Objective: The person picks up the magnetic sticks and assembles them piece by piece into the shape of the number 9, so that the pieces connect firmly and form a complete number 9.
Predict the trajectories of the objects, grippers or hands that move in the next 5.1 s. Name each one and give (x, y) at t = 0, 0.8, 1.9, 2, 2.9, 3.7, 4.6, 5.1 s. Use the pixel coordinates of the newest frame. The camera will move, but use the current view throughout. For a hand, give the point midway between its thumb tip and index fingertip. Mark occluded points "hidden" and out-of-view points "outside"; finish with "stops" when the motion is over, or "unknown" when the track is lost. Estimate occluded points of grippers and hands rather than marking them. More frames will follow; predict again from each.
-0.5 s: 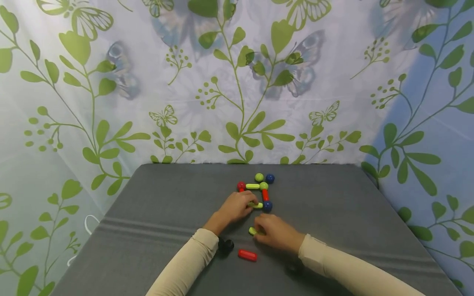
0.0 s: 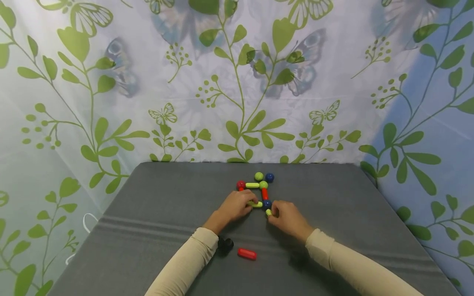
dark blue magnetic ball: (270, 178) (270, 178) (269, 177) (270, 177) (280, 196) (272, 229) stops
left hand: (257, 205) (258, 206) (263, 206) (263, 206) (271, 204) (273, 206) (262, 212) (253, 245)
right hand: (275, 218) (272, 217) (271, 177) (270, 178) (281, 199) (275, 232) stops

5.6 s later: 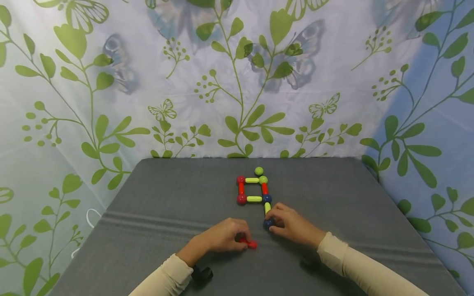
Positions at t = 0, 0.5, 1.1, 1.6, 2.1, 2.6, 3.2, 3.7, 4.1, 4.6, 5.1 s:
red magnetic stick: (249, 243) (253, 226) stops
lime green magnetic ball: (258, 171) (258, 171) (258, 171) (258, 171) (258, 171) (258, 171) (260, 171) (259, 167) (253, 167) (236, 199) (238, 217)
left hand: (253, 245) (256, 229) (259, 225) (258, 225) (247, 165) (260, 165) (262, 172) (262, 169) (256, 170) (240, 201) (241, 219)

